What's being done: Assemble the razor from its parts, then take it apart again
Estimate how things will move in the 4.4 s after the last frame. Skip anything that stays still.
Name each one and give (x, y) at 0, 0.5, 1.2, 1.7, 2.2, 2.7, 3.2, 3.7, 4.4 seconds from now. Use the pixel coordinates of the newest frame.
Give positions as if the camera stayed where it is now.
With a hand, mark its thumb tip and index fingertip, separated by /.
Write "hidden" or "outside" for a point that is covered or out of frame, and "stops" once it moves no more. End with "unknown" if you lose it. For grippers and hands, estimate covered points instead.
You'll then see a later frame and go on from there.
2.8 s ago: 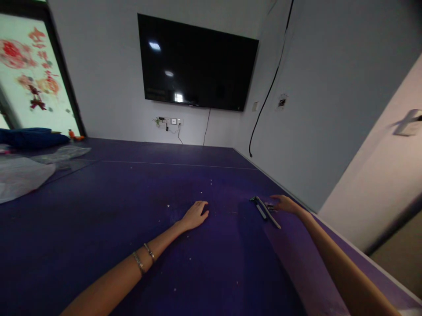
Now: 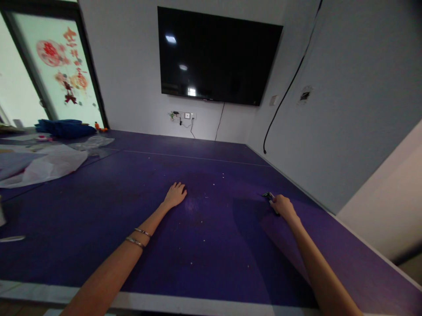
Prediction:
black and silver razor handle: (272, 201) (272, 200) (271, 198) (233, 184) (222, 188) (204, 194) (202, 195) (201, 193) (202, 190)
left hand: (186, 190)/(186, 186) (186, 191)/(186, 186) (183, 185)/(185, 182) (229, 189)/(232, 193) (227, 184)/(224, 192) (207, 191)/(203, 196) (204, 191)/(201, 195) stops
right hand: (272, 204)/(272, 203) (275, 205)/(273, 204) (270, 202)/(269, 202) (237, 190)/(233, 192) (224, 195)/(222, 194) (245, 201)/(242, 202) (257, 205)/(253, 206) (279, 206)/(280, 208) (280, 210)/(284, 217)

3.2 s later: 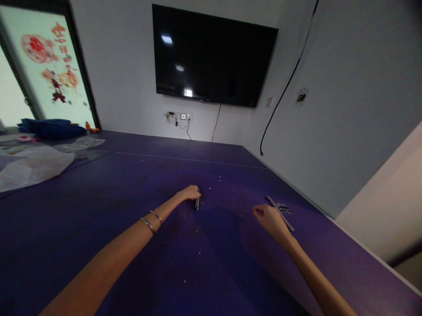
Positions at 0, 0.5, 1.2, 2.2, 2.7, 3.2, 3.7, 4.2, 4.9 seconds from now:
white toothbrush: (280, 213) (280, 213) (278, 211) (209, 202) stops
dark razor blade cartridges: (285, 209) (285, 209) (285, 209) (285, 209) (285, 209) (285, 206) (285, 209) (247, 198) (217, 198)
left hand: (200, 196)/(196, 200) (202, 198)/(195, 202) (201, 199)/(196, 203) (200, 196)/(196, 202) (190, 190)/(189, 197) (191, 192)/(189, 198) stops
right hand: (255, 211)/(251, 211) (278, 211)/(278, 213) (278, 215)/(282, 222) (207, 203)/(210, 205) (240, 195)/(240, 196) (280, 205)/(280, 199) (281, 209)/(279, 202) (244, 200)/(245, 191) (212, 201)/(215, 189)

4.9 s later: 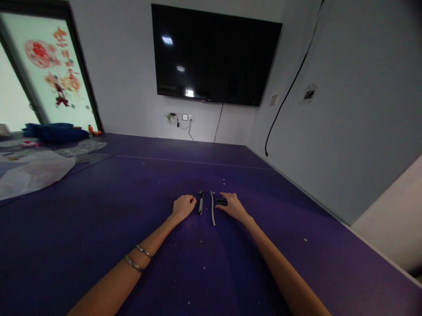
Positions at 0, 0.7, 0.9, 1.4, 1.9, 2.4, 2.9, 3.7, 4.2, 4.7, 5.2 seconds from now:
black and silver razor handle: (200, 203) (200, 203) (200, 203) (200, 203) (200, 203) (200, 203) (201, 202) (186, 194) (188, 200) (188, 202) (189, 204)
left hand: (194, 199)/(193, 205) (193, 196)/(191, 202) (190, 194)/(189, 193) (187, 196)/(185, 191) (187, 197)/(185, 191) (192, 195)/(190, 194) (205, 198)/(200, 196) (190, 189)/(191, 193) (192, 189)/(191, 197) unknown
right hand: (217, 206)/(219, 193) (224, 203)/(225, 192) (235, 200)/(235, 193) (240, 203)/(238, 198) stops

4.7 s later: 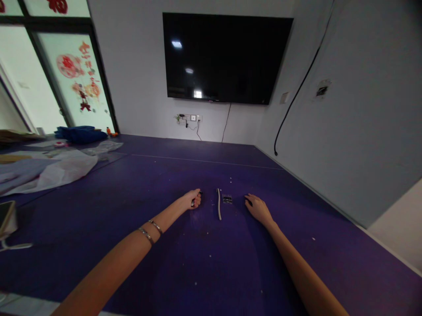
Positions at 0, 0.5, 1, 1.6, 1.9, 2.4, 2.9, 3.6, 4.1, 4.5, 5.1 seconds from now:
black and silver razor handle: (196, 197) (196, 199) (203, 187) (214, 188) stops
white toothbrush: (219, 204) (219, 204) (219, 204) (219, 204) (219, 204) (219, 205) (228, 193) (236, 180) (240, 178) (241, 179) (238, 181)
right hand: (247, 201)/(245, 197) (246, 201)/(245, 196) (246, 201)/(245, 196) (246, 201)/(244, 197) (247, 201)/(244, 196) (215, 200)/(221, 207) (228, 193)/(228, 200) (241, 182)/(236, 182) stops

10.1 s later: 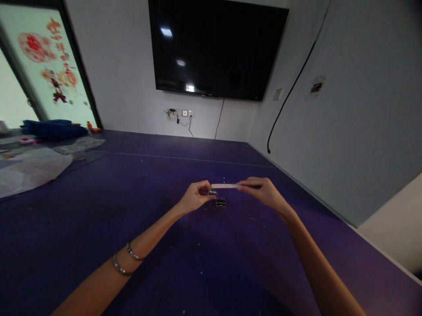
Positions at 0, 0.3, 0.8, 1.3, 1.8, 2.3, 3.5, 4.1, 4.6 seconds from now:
black and silver razor handle: (208, 193) (208, 192) (208, 195) (201, 190) (202, 187) (203, 186) (206, 188) stops
white toothbrush: (236, 186) (237, 189) (241, 184) (230, 177) (224, 198) (221, 206) (223, 205) (222, 205) (218, 211)
left hand: (217, 198)/(211, 195) (217, 198)/(212, 195) (215, 195)/(209, 193) (204, 183)/(208, 187) (205, 184)/(208, 187) (205, 184)/(208, 186) (210, 188)/(212, 188) (212, 191)/(213, 188) (212, 192)/(212, 187)
right hand: (239, 188)/(235, 187) (240, 190)/(236, 189) (244, 187)/(240, 184) (232, 185)/(226, 179) (226, 205)/(223, 193) (224, 211)/(222, 198) (224, 212)/(223, 199) (222, 212)/(221, 198) (220, 215)/(220, 201)

